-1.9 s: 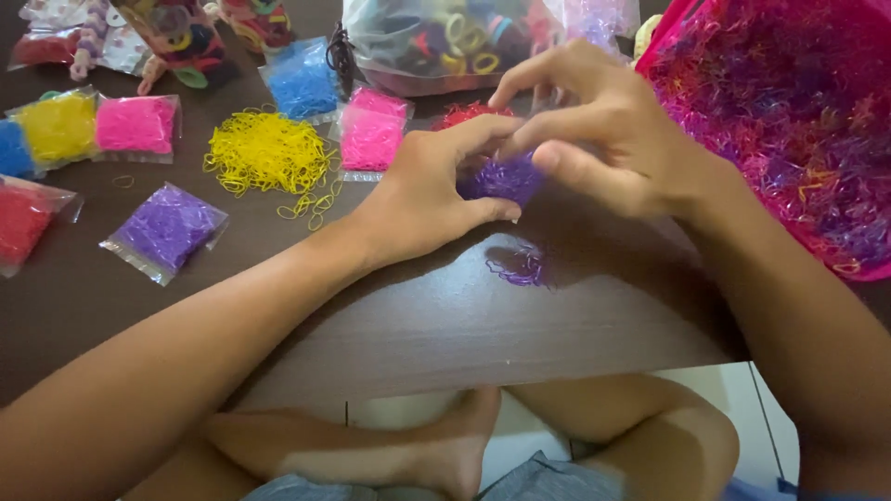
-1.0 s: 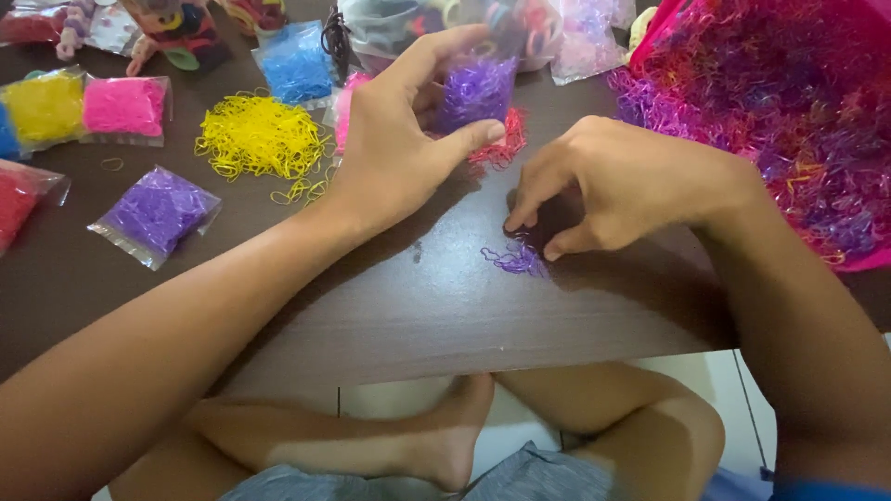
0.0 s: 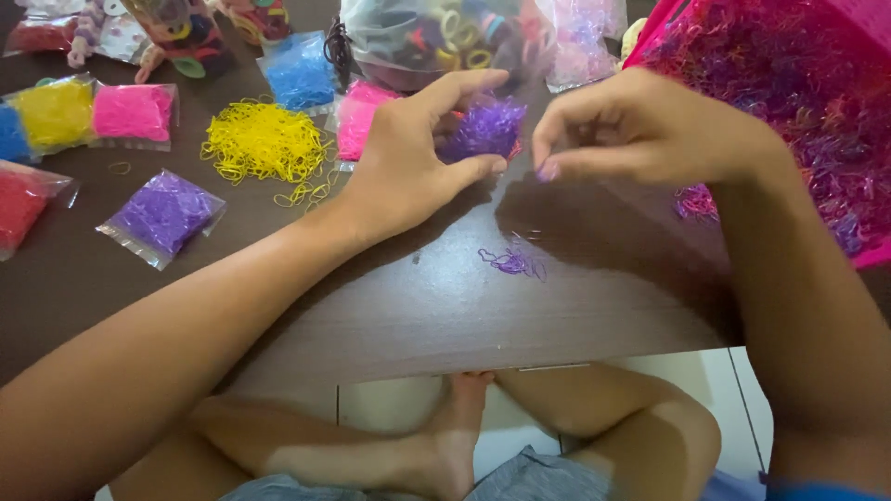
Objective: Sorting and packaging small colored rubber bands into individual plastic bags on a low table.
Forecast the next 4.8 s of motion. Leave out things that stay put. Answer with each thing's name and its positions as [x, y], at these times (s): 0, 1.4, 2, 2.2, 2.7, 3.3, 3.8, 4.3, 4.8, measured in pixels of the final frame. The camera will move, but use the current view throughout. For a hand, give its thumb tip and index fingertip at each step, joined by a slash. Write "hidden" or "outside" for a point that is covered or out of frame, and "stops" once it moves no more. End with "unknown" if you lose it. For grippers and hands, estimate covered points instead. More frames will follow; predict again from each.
clear plastic bag of purple rubber bands: [490, 124] [498, 153] [501, 160] [496, 158] [501, 161] [505, 162] [501, 163] [502, 151] [467, 82]
left hand: [496, 170]/[504, 71] [495, 201]/[516, 107] [496, 204]/[518, 109] [497, 205]/[519, 105] [495, 209]/[514, 120] [497, 213]/[518, 118] [499, 211]/[515, 131] [499, 200]/[517, 113] [480, 131]/[467, 31]
right hand: [555, 177]/[548, 174] [550, 109]/[564, 94] [580, 162]/[529, 142] [583, 160]/[538, 151] [573, 173]/[513, 143] [577, 170]/[536, 156] [575, 174]/[520, 154] [573, 141]/[541, 105] [540, 228]/[489, 249]

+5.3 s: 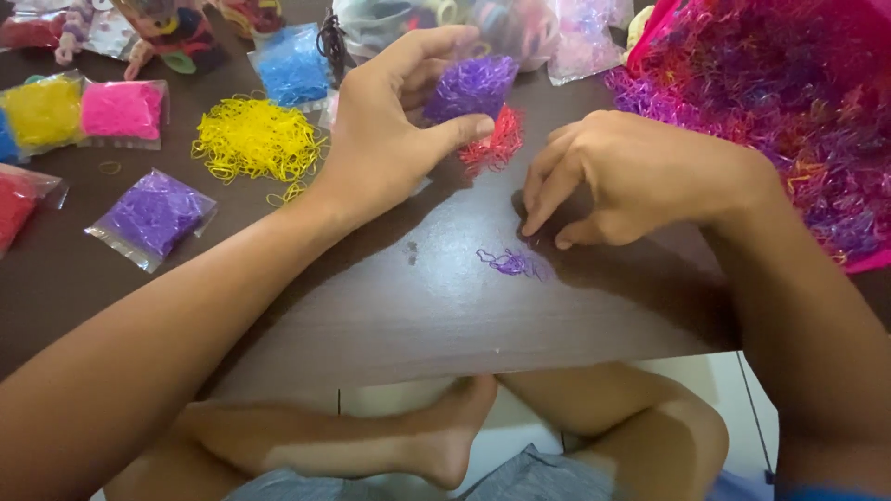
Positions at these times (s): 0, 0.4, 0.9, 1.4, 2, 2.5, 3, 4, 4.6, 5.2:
clear plastic bag of purple rubber bands: [473, 84] [476, 91] [492, 117] [501, 147] [502, 154] [502, 152] [502, 152] [503, 156] [501, 161] [440, 48]
small bunch of loose purple rubber bands: [512, 262] [512, 262] [512, 262] [512, 262] [512, 262] [512, 262] [512, 262] [512, 262] [512, 262] [495, 256]
left hand: [482, 133]/[475, 31] [484, 137]/[479, 39] [491, 166]/[497, 64] [497, 197]/[515, 97] [497, 205]/[516, 114] [496, 204]/[516, 116] [499, 209]/[515, 112] [499, 209]/[516, 117] [499, 209]/[520, 124] [460, 98]/[432, 2]
right hand: [575, 243]/[532, 233] [561, 239]/[538, 233] [591, 93]/[588, 81] [555, 95]/[552, 79] [569, 164]/[512, 138] [571, 163]/[509, 133] [582, 150]/[531, 130] [558, 132]/[521, 133] [545, 157]/[508, 147] [511, 268]/[471, 249]

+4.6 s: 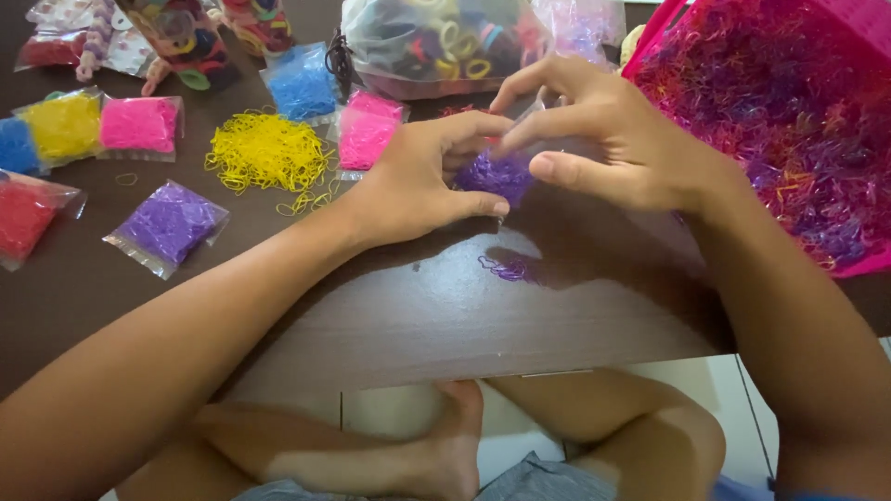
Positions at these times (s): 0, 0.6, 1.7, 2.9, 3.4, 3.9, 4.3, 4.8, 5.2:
clear plastic bag of purple rubber bands: [498, 173] [440, 68] [458, 96] [498, 151] [491, 154] [488, 156] [492, 159] stops
left hand: [497, 217]/[516, 138] [459, 114]/[432, 27] [476, 139]/[457, 46] [490, 200]/[505, 108] [487, 204]/[506, 115] [488, 203]/[506, 115] [487, 205]/[505, 123] stops
right hand: [539, 168]/[504, 159] [509, 274]/[471, 256] [545, 255]/[530, 253] [558, 110]/[559, 105] [572, 158]/[535, 146] [558, 167]/[532, 151] [553, 181]/[502, 147] [551, 180]/[516, 159] [553, 181]/[517, 159]

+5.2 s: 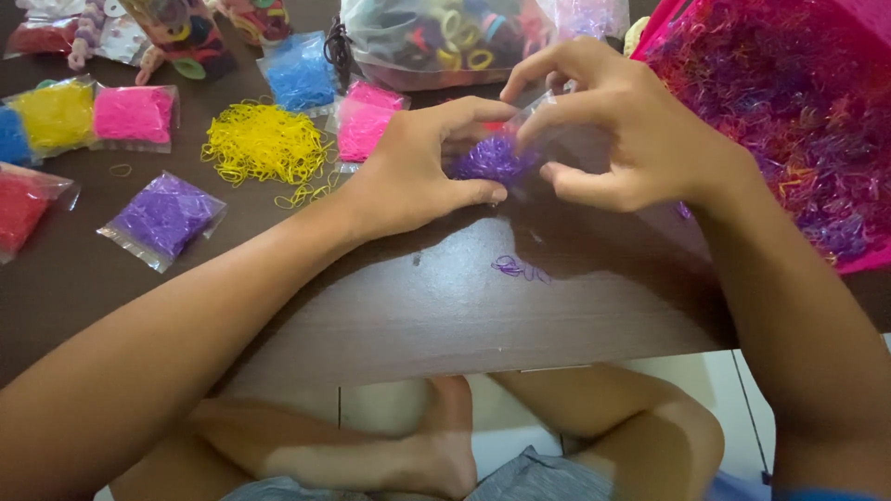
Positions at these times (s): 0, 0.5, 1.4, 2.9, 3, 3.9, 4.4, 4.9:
clear plastic bag of purple rubber bands: [498, 156] [499, 158] [444, 54] [492, 98] [492, 99] [498, 111] [503, 116] [512, 150]
small bunch of loose purple rubber bands: [521, 269] [521, 269] [521, 269] [552, 253] stops
left hand: [494, 206]/[515, 115] [493, 204]/[512, 113] [463, 99]/[446, 18] [501, 147]/[496, 43] [502, 149]/[499, 47] [501, 159]/[506, 60] [506, 163]/[510, 66] [504, 195]/[522, 99]
right hand: [559, 177]/[523, 154] [559, 169]/[517, 143] [556, 178]/[516, 177] [573, 255]/[564, 244] [574, 249]/[568, 243] [573, 250]/[563, 237] [567, 239]/[561, 230] [621, 156]/[620, 156]

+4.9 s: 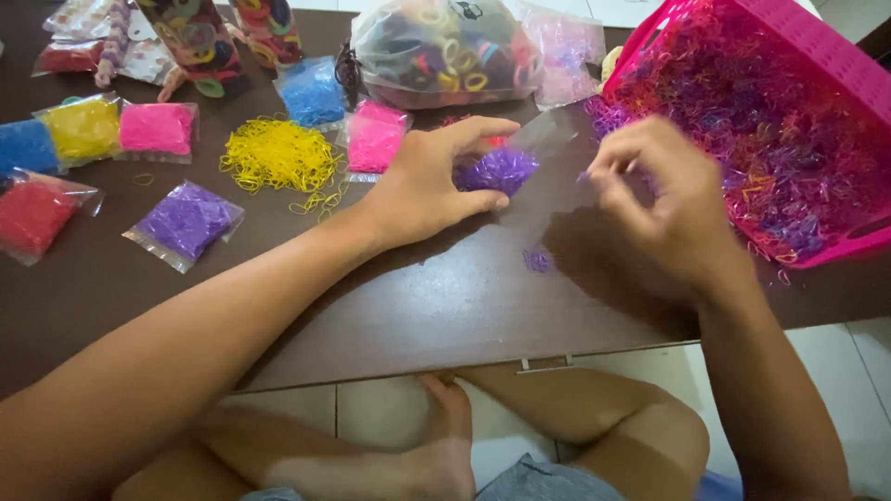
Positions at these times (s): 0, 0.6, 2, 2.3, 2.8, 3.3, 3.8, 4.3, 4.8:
clear plastic bag of purple rubber bands: [504, 167] [499, 171] [485, 132] [490, 143] [514, 185] [511, 192] [509, 193] stops
left hand: [497, 208]/[513, 122] [495, 216]/[518, 136] [490, 176]/[491, 90] [495, 184]/[496, 98] [499, 229]/[529, 136] [496, 235]/[530, 147] [495, 237]/[530, 154] stops
right hand: [600, 173]/[599, 173] [566, 132]/[549, 126] [543, 273]/[521, 260] [542, 250]/[538, 240] [581, 147]/[593, 134] [570, 164]/[567, 155] [569, 169]/[559, 163] [597, 180]/[566, 164] [578, 221]/[540, 183]

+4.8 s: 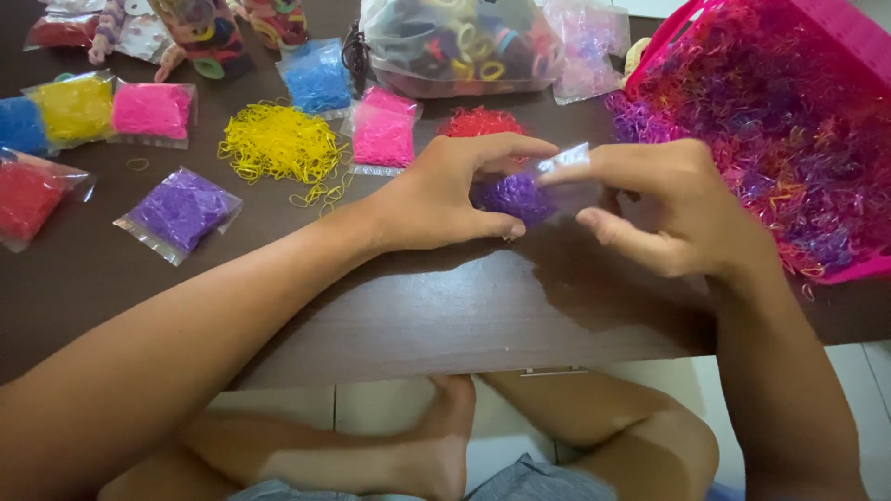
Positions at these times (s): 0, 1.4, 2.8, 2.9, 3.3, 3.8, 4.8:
clear plastic bag of purple rubber bands: [519, 195] [522, 198] [520, 167] [523, 167] [536, 176] [536, 180] [542, 169]
left hand: [509, 239]/[547, 155] [510, 241]/[548, 158] [522, 214]/[538, 115] [525, 216]/[541, 122] [529, 165]/[535, 152] [535, 168]/[520, 160] [515, 147]/[501, 97]
right hand: [597, 225]/[559, 183] [580, 221]/[559, 207] [568, 165]/[564, 151] [573, 156]/[567, 153] [571, 146]/[567, 151] [566, 147]/[563, 151] [580, 141]/[571, 146]

